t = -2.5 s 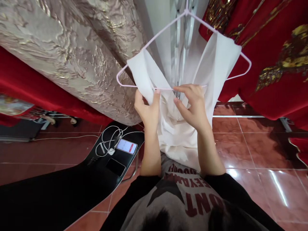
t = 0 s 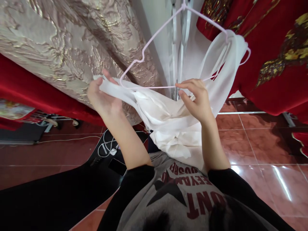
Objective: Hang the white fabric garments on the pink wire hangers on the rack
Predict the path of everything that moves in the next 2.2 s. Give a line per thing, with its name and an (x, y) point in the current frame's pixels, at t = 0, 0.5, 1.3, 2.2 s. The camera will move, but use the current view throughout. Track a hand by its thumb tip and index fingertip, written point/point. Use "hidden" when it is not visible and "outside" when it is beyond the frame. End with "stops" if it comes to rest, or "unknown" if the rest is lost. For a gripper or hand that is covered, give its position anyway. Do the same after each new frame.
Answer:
white sleeveless garment: (178, 122) (181, 122) (188, 120) (181, 126)
pink wire hanger: (185, 55) (176, 53) (177, 53) (182, 54)
left hand: (105, 77)/(98, 78) (148, 75)/(156, 79) (149, 77)/(154, 81) (156, 79)/(158, 82)
right hand: (179, 92)/(174, 87) (196, 88)/(194, 74) (263, 27)/(251, 29) (202, 75)/(198, 67)

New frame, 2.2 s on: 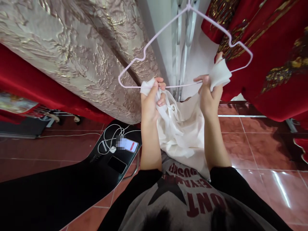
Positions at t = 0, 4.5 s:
left hand: (159, 79)/(161, 81) (130, 57)/(140, 56)
right hand: (205, 77)/(201, 69) (233, 47)/(245, 35)

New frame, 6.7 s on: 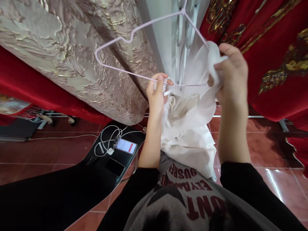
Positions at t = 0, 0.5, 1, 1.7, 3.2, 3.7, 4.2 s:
white sleeveless garment: (189, 123) (194, 122) (190, 129) (182, 127) (184, 126) (184, 122) (186, 122)
pink wire hanger: (165, 54) (177, 57) (192, 55) (205, 54) (198, 55) (186, 52) (186, 51)
left hand: (162, 70)/(166, 77) (168, 77)/(173, 83) (180, 79)/(185, 85) (129, 85)/(125, 70) (142, 53)/(148, 33) (141, 54)/(154, 44) (140, 50)/(152, 44)
right hand: (216, 63)/(219, 51) (276, 43)/(292, 15) (209, 89)/(211, 76) (204, 84)/(206, 79) (201, 83)/(200, 82) (271, 75)/(283, 52) (253, 83)/(256, 67)

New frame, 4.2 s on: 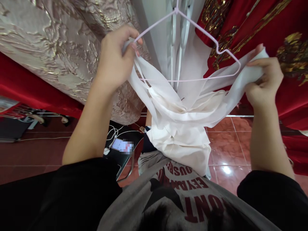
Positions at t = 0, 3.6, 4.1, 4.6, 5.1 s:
pink wire hanger: (179, 51) (152, 45) (155, 51) (154, 51) (158, 51)
left hand: (133, 49)/(146, 43) (140, 60)/(146, 64) (144, 64)/(148, 74) (143, 66)/(146, 76) (146, 69)/(149, 77)

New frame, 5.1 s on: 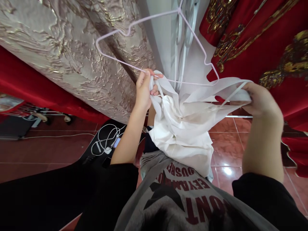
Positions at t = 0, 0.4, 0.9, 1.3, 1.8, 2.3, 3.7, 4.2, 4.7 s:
pink wire hanger: (163, 50) (179, 51) (199, 53) (199, 51) (198, 52) (191, 49) (190, 49) (196, 52) (187, 52)
left hand: (151, 68)/(154, 77) (163, 73)/(167, 78) (168, 96)/(165, 85) (130, 73)/(123, 63) (145, 63)/(149, 54) (156, 66)/(153, 63) (150, 67)/(150, 56) (162, 80)/(144, 69) (157, 84)/(155, 85)

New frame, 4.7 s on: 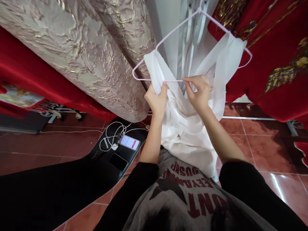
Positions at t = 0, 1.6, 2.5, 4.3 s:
left hand: (164, 83)/(162, 84) (118, 70)/(120, 62) (160, 74)/(163, 82) (169, 81)/(171, 84)

